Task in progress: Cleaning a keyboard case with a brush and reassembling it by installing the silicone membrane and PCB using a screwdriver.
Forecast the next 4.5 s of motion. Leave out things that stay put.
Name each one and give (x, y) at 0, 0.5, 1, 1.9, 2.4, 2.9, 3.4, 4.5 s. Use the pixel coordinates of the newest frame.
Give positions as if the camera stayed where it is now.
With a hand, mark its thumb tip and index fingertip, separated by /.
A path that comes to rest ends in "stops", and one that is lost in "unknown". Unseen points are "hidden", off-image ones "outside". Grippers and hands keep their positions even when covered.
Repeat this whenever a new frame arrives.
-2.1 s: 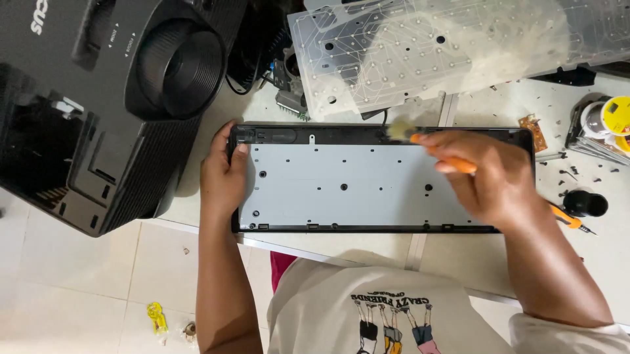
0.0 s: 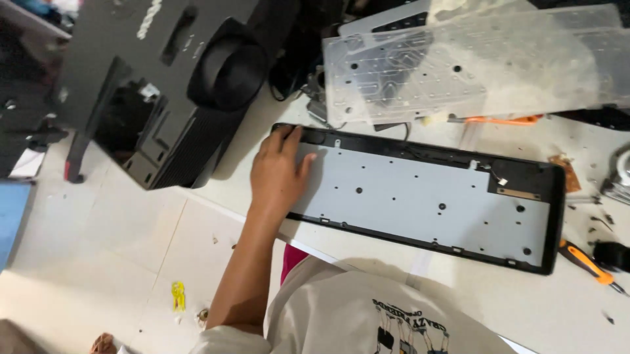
clear plastic circuit sheet: (477, 71) (477, 71) (477, 71) (436, 103) (401, 195) (405, 195) (402, 190) (397, 186)
left hand: (313, 157)/(299, 130) (324, 138)/(320, 125) (346, 132)/(361, 101) (282, 128)/(292, 132) (274, 192)/(291, 192) (262, 193)/(292, 187) (321, 201)/(360, 179) (339, 179)/(329, 154)

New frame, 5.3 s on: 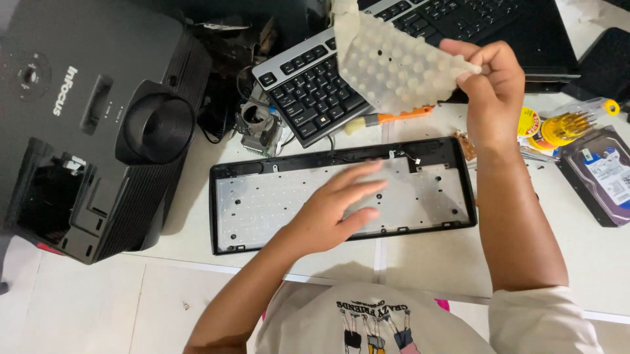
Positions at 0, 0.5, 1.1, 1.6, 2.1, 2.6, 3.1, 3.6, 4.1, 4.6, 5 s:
white silicone key membrane: (399, 67) (486, 170) (373, 195) (351, 191) (344, 191) (342, 198) (333, 195) (340, 188) stops
left hand: (375, 211)/(387, 183) (414, 194)/(377, 172) (232, 215)/(244, 203) (247, 202)/(238, 198) (223, 200)/(228, 206) (223, 196)/(210, 183) (425, 193)/(422, 179) (420, 188)/(423, 176) (422, 184)/(423, 178) (423, 182)/(423, 179) (416, 184)/(417, 179)
right hand: (464, 78)/(472, 72) (568, 200)/(558, 185) (539, 189)/(527, 188) (458, 171)/(456, 160) (470, 163)/(462, 157) (448, 167)/(452, 154) (428, 192)/(430, 184) (425, 184)/(425, 179) (421, 189)/(420, 178) (422, 191)/(423, 181) (424, 185)/(428, 182)

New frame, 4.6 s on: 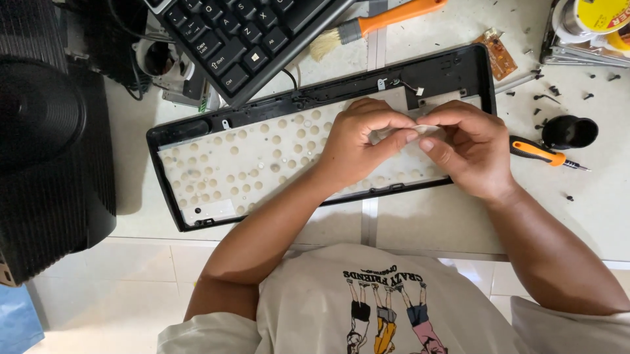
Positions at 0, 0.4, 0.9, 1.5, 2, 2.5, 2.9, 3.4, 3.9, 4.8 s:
clear plastic circuit sheet: (453, 110) (453, 110) (442, 116) (439, 118) (439, 118) (436, 125) (399, 135) (394, 114) (394, 118) (426, 128)
left hand: (418, 132)/(419, 128) (410, 131)/(411, 125) (417, 145)/(412, 162) (421, 154)/(433, 153) (425, 154)/(425, 147) (415, 155)/(417, 163) (377, 158)/(377, 168) (391, 158)/(395, 172) (387, 154)/(395, 168) (410, 147)/(412, 110)
right hand: (420, 137)/(422, 123) (422, 130)/(427, 128) (428, 139)/(437, 147) (431, 146)/(435, 157) (437, 141)/(447, 151) (424, 173)/(451, 151) (515, 87)/(476, 96) (479, 88)/(444, 105) (469, 91)/(440, 104) (438, 135)/(448, 102)

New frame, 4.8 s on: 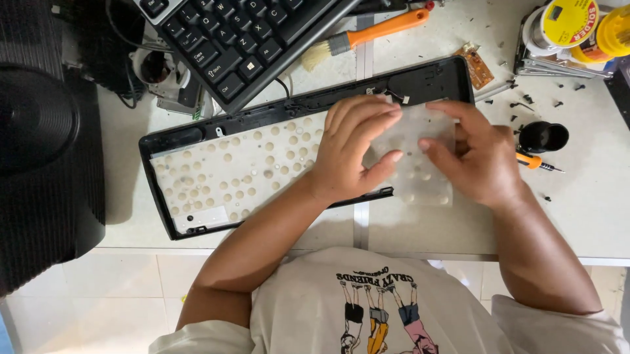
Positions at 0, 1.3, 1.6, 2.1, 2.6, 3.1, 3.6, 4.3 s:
clear plastic circuit sheet: (413, 133) (419, 148) stops
white silicone key membrane: (295, 157) (282, 159) (277, 158) (269, 153) stops
small brown and green circuit board: (475, 67) (480, 65) (490, 66) (449, 111) (454, 129) (460, 104) (442, 102) (419, 98)
left hand: (399, 150)/(400, 115) (408, 160)/(400, 156) (399, 161)/(387, 156) (396, 125)/(401, 84) (428, 119)/(443, 99) (364, 82)/(387, 65) (400, 98)/(410, 93) (400, 99)/(420, 69)
right hand: (425, 140)/(432, 109) (484, 83)/(484, 67) (496, 78)/(494, 64) (480, 96)/(462, 91) (443, 117)/(450, 109) (451, 98)/(454, 85) (440, 101)/(442, 94) (433, 99)/(432, 95)

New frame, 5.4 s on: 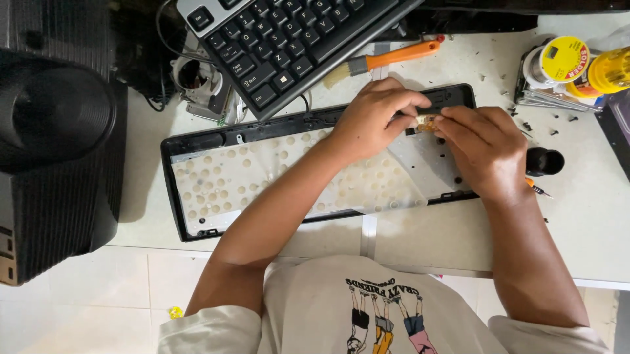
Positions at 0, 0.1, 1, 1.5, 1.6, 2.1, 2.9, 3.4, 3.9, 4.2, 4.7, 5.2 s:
small brown and green circuit board: (426, 123) (428, 120) (422, 123) (423, 120) (423, 118) (436, 120) (441, 97) (426, 80) (424, 82) (423, 83) (440, 103) (436, 119)
left hand: (413, 118)/(428, 105) (414, 112)/(424, 99) (416, 118)/(409, 116) (416, 114)/(413, 111) (412, 113)/(414, 108) (414, 116)/(415, 118) (413, 110)/(410, 103) (410, 108)/(411, 107) (412, 110)/(415, 105) (413, 110)/(416, 107) (413, 116)/(420, 109) (411, 129)/(422, 117)
right hand: (438, 122)/(439, 120) (436, 124)/(440, 120) (422, 132)/(430, 132) (421, 128)/(432, 128) (425, 127)/(434, 126) (435, 123)/(451, 107) (421, 123)/(437, 113) (426, 107)/(427, 100) (423, 108)/(423, 108) (422, 111)/(423, 110) (467, 100)/(488, 67) (452, 108)/(455, 102)

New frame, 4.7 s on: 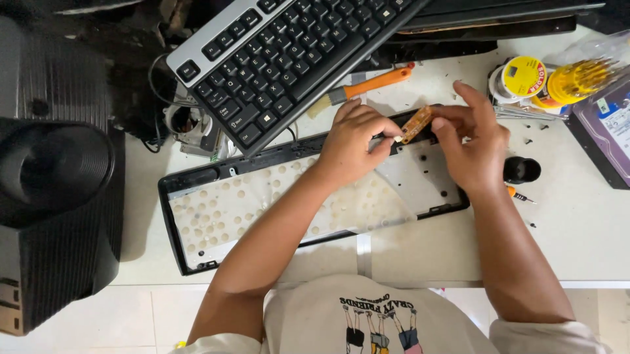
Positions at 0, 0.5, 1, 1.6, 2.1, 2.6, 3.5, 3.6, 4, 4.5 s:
small brown and green circuit board: (416, 125) (415, 139) stops
orange and black screwdriver: (515, 194) (515, 194) (515, 194) (515, 194) (515, 194) (515, 194) (577, 104) (556, 103) (549, 105) (514, 105)
left hand: (394, 138)/(399, 131) (393, 150)/(401, 138) (398, 151)/(401, 138) (398, 149)/(402, 137) (399, 149)/(403, 138) (407, 144)/(414, 129) (395, 142)/(410, 125) stops
right hand: (440, 120)/(454, 90) (429, 127)/(430, 122) (429, 125)/(433, 122) (437, 130)/(433, 127) (441, 130)/(435, 132) (522, 168)/(512, 154) (575, 106)/outside (549, 104)/(599, 90) (536, 115)/(584, 107) (502, 116)/(533, 106)

